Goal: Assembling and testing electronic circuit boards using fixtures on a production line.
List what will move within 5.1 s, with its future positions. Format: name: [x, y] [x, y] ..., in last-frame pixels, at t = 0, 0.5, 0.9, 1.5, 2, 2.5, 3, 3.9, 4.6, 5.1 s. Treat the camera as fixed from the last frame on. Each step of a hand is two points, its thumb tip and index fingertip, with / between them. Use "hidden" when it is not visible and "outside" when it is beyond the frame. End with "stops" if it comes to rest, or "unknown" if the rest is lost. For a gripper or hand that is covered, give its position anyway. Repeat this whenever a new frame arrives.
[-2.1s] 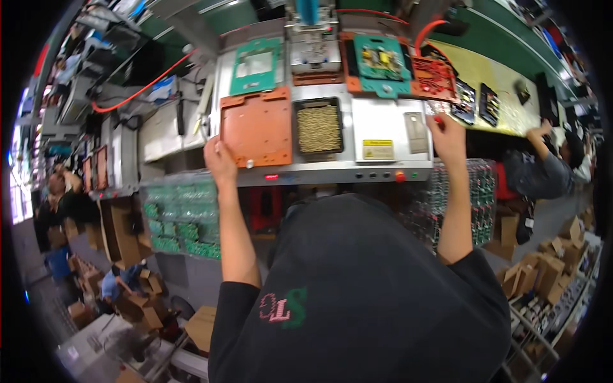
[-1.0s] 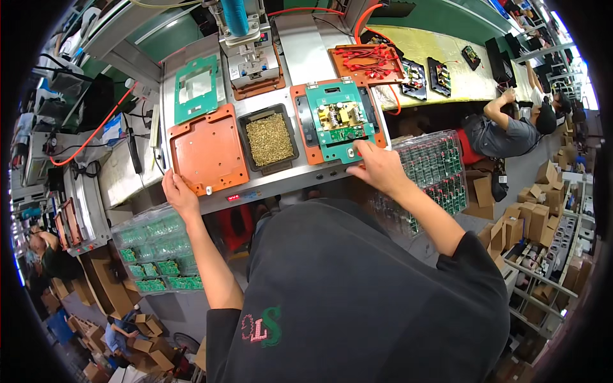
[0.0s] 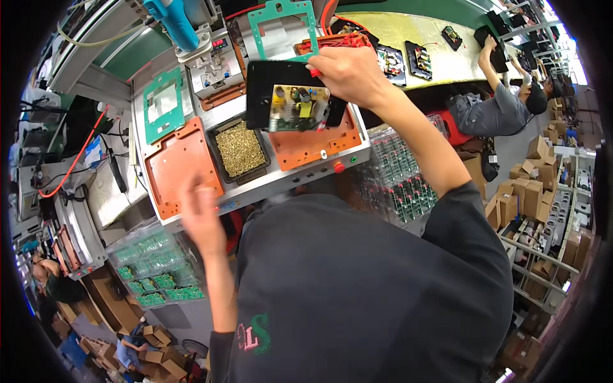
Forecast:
circuit board on black plastic base: [296, 99] [248, 155] [235, 162] [241, 155] [270, 156] [323, 124] [443, 76] hidden hidden hidden
single wire with red connectors: [314, 72] [303, 125] [284, 132] [297, 126] [315, 126] [375, 123] hidden hidden hidden hidden
left hand: [209, 186]/[196, 172] [253, 182]/[232, 155] [259, 190]/[238, 170] [271, 186]/[256, 166] [291, 185]/[278, 171] [311, 137]/[300, 118] [339, 186]/[347, 156] [256, 221]/[261, 175] [155, 255]/[148, 241] [137, 252]/[133, 241]
right hand: [320, 74]/[322, 71] [309, 132]/[302, 118] [289, 141]/[300, 136] [305, 135]/[307, 125] [320, 134]/[320, 122] [391, 131]/[371, 116] [451, 91]/[450, 90] unknown

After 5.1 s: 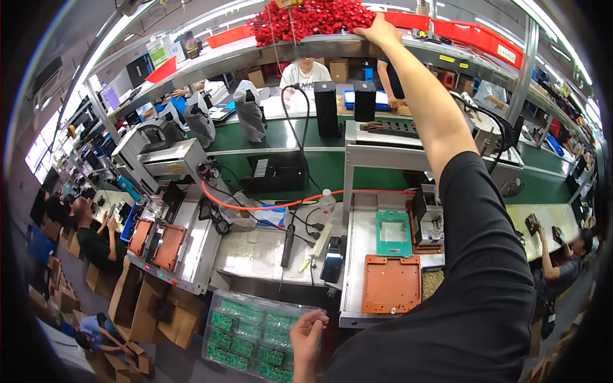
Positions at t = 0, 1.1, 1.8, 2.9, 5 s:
bundle of red connector wires: [352, 17] [345, 251] [318, 355] [313, 377] [309, 382]
small pale yellow knife: [306, 265] hidden hidden [335, 359] [304, 246]
left hand: [320, 321]/[318, 311] [290, 269]/[344, 234] [320, 354]/[321, 340] [307, 379]/[304, 358] outside/[312, 374]
right hand: [352, 30]/[378, 16] [387, 248]/[388, 249] [300, 274]/[293, 271] [341, 355]/[333, 351] [302, 253]/[303, 243]

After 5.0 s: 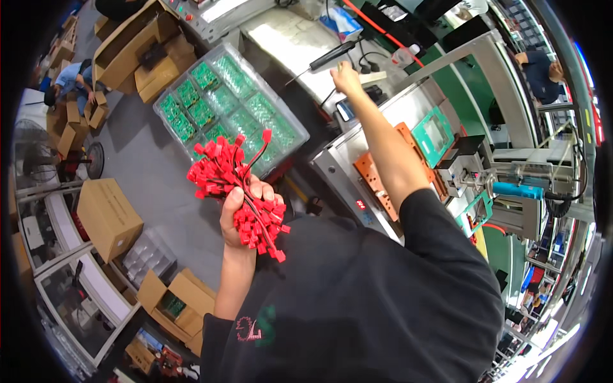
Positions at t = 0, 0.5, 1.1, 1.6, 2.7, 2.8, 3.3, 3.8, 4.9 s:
bundle of red connector wires: [239, 191] [241, 160] [258, 158] [254, 159] [425, 262] [426, 269] [435, 269] [443, 273] [460, 227]
small pale yellow knife: [337, 67] [316, 71] [316, 71] [316, 71] hidden hidden hidden hidden hidden
left hand: [232, 190]/[251, 184] [233, 162]/[257, 137] [251, 160]/[278, 131] [248, 158]/[270, 124] [420, 278]/[421, 255] [421, 284]/[423, 256] [427, 278]/[429, 264] [439, 272]/[442, 268] [267, 241]/[267, 231]
right hand: [331, 70]/[339, 65] [270, 156]/[261, 145] [295, 147]/[296, 145] [334, 152]/[332, 169] [437, 260]/[425, 247] [439, 268]/[426, 255] [440, 270]/[433, 256] [446, 267]/[442, 255] [455, 238]/[475, 223]

